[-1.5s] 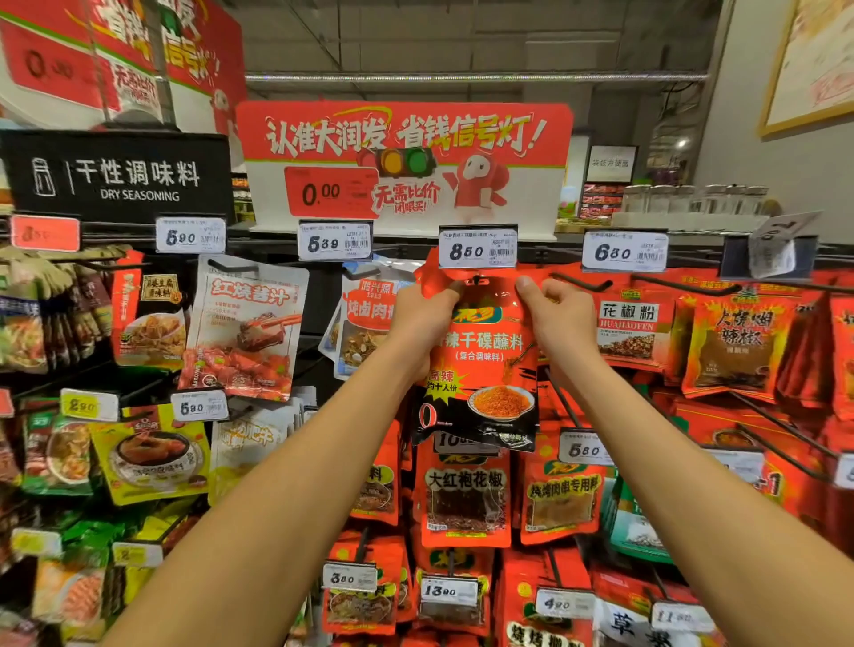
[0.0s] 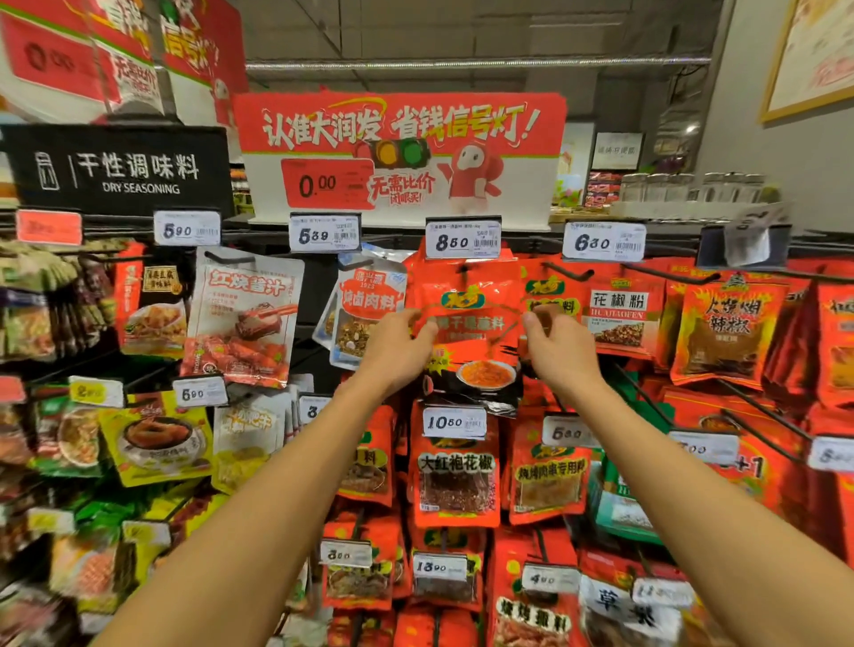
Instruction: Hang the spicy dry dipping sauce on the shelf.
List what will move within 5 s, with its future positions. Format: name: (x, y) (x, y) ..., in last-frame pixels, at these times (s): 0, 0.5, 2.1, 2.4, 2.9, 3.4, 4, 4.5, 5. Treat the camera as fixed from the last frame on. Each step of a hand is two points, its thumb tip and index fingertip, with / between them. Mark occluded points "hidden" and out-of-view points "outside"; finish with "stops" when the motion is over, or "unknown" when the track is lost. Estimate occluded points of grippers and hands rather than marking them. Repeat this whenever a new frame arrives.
red and black spicy dry dipping sauce packet: hidden hidden outside outside outside outside outside outside (479, 524)
red and black spicy dry dipping sauce packet: hidden hidden outside outside outside outside outside outside (671, 522)
left hand: (433, 320)/(432, 318) (535, 473)/(551, 483) outside outside outside outside outside outside (397, 445)/(399, 444)
right hand: (528, 311)/(532, 311) (673, 505)/(674, 522) outside outside outside outside outside outside (666, 414)/(658, 425)

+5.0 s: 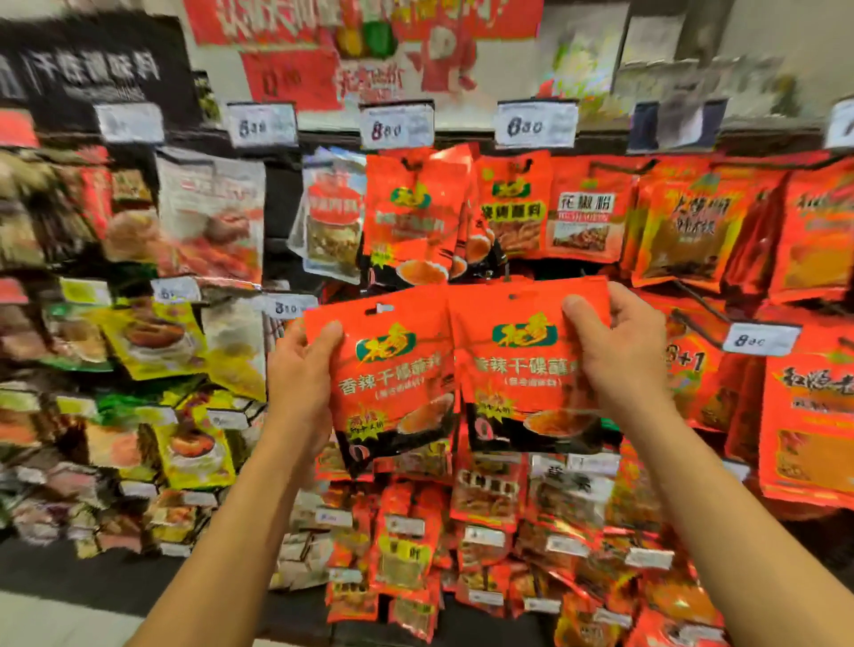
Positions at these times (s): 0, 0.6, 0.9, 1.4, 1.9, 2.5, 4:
red and black spicy dry dipping sauce packet: (388, 376) (351, 276) (363, 269) (383, 243) (406, 245) (410, 229) (412, 222)
red and black spicy dry dipping sauce packet: (531, 364) (422, 242) (428, 243) (446, 242) hidden hidden (459, 206)
left hand: (338, 326)/(340, 325) (319, 208)/(327, 214) (330, 196)/(337, 200) (354, 172)/(360, 179) (375, 172)/(385, 184) (409, 221)/(372, 197) (408, 263)/(422, 272)
right hand: (572, 292)/(562, 302) (440, 166)/(440, 191) (433, 159)/(436, 183) (474, 142)/(459, 169) (449, 165)/(452, 194) (439, 211)/(482, 191) (531, 277)/(522, 286)

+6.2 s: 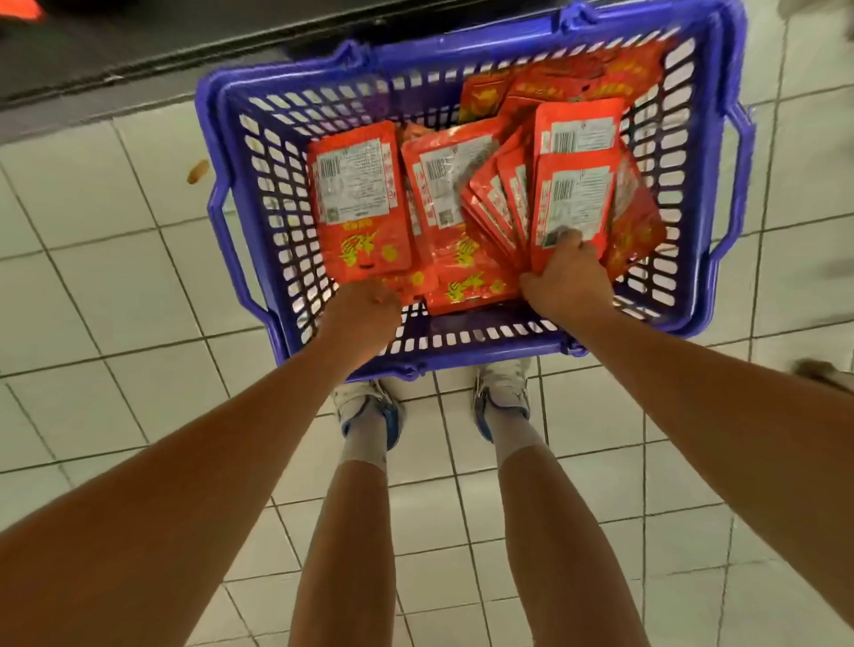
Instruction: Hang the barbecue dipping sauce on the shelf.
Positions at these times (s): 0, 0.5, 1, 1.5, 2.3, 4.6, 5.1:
orange barbecue dipping sauce packet: (572, 213) (507, 248) (422, 251) (407, 249) hidden hidden hidden
orange barbecue dipping sauce packet: (578, 133) (578, 133) (562, 193) (558, 198) hidden hidden hidden
left hand: (388, 307)/(398, 314) (458, 289)/(527, 186) (396, 264)/(405, 243) (392, 258)/(402, 234) unknown
right hand: (521, 274)/(562, 238) (535, 277)/(532, 274) (545, 259)/(583, 198) (581, 249)/(581, 229) unknown

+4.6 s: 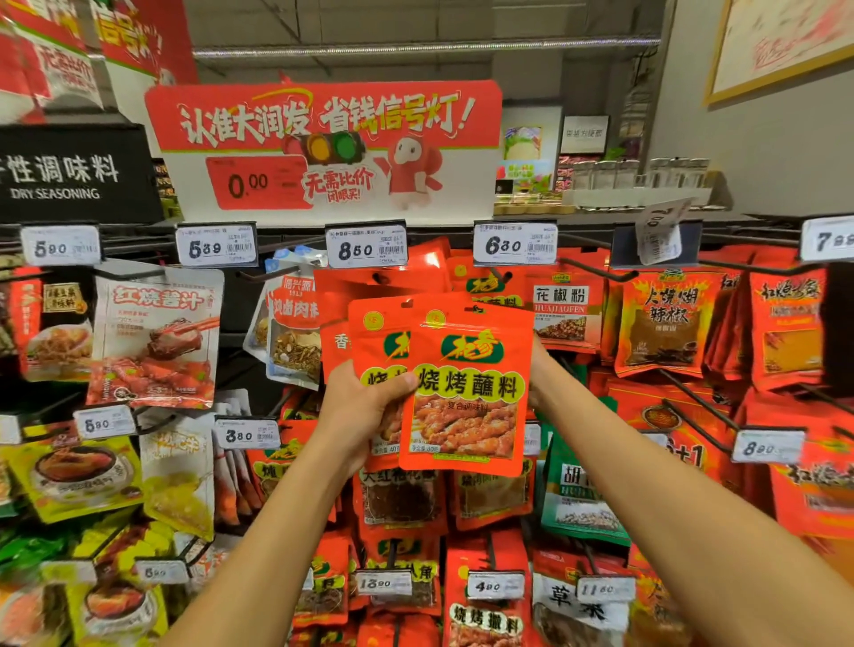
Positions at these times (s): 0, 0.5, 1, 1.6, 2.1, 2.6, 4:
orange barbecue dipping sauce packet: (383, 374) (407, 378) (388, 379) (441, 372) (513, 348) (506, 340) (580, 367)
orange barbecue dipping sauce packet: (467, 384) (496, 362) (501, 349) (515, 334) hidden hidden hidden
left hand: (415, 380)/(400, 376) (431, 354)/(421, 369) (380, 352)/(382, 353) (419, 328)/(423, 342) (478, 280)/(485, 291) (467, 293)/(469, 320) (566, 631)/(584, 637)
right hand: (489, 331)/(475, 342) (527, 291)/(524, 302) (529, 274)/(532, 300) (553, 268)/(560, 270) (528, 270)/(528, 291) (533, 282)/(526, 309) outside

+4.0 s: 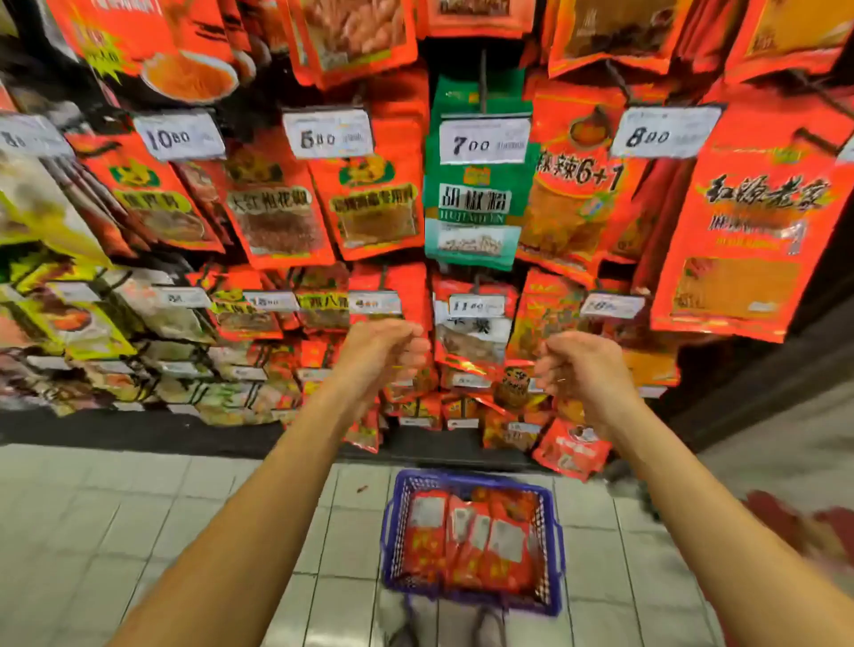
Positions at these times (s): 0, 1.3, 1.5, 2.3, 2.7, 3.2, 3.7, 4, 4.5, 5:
orange barbecue dipping sauce packet: (506, 550) (509, 544) (507, 544) (473, 561) (471, 534) (463, 434) (384, 245) (200, 86) outside outside
orange barbecue dipping sauce packet: hidden hidden hidden (510, 546) (512, 520) (555, 427) (557, 239) (455, 79) outside outside
left hand: (409, 331)/(422, 336) (431, 571)/(434, 572) (432, 572)/(437, 574) (465, 548)/(468, 541) (463, 529)/(465, 518) (447, 421)/(450, 414) (346, 206)/(362, 204) (206, 24)/(218, 27) outside outside
right hand: (551, 347)/(543, 355) (484, 593)/(501, 550) (492, 575)/(500, 568) (499, 521)/(496, 523) (508, 509)/(504, 507) (577, 388)/(567, 391) (602, 146)/(583, 157) outside outside outside

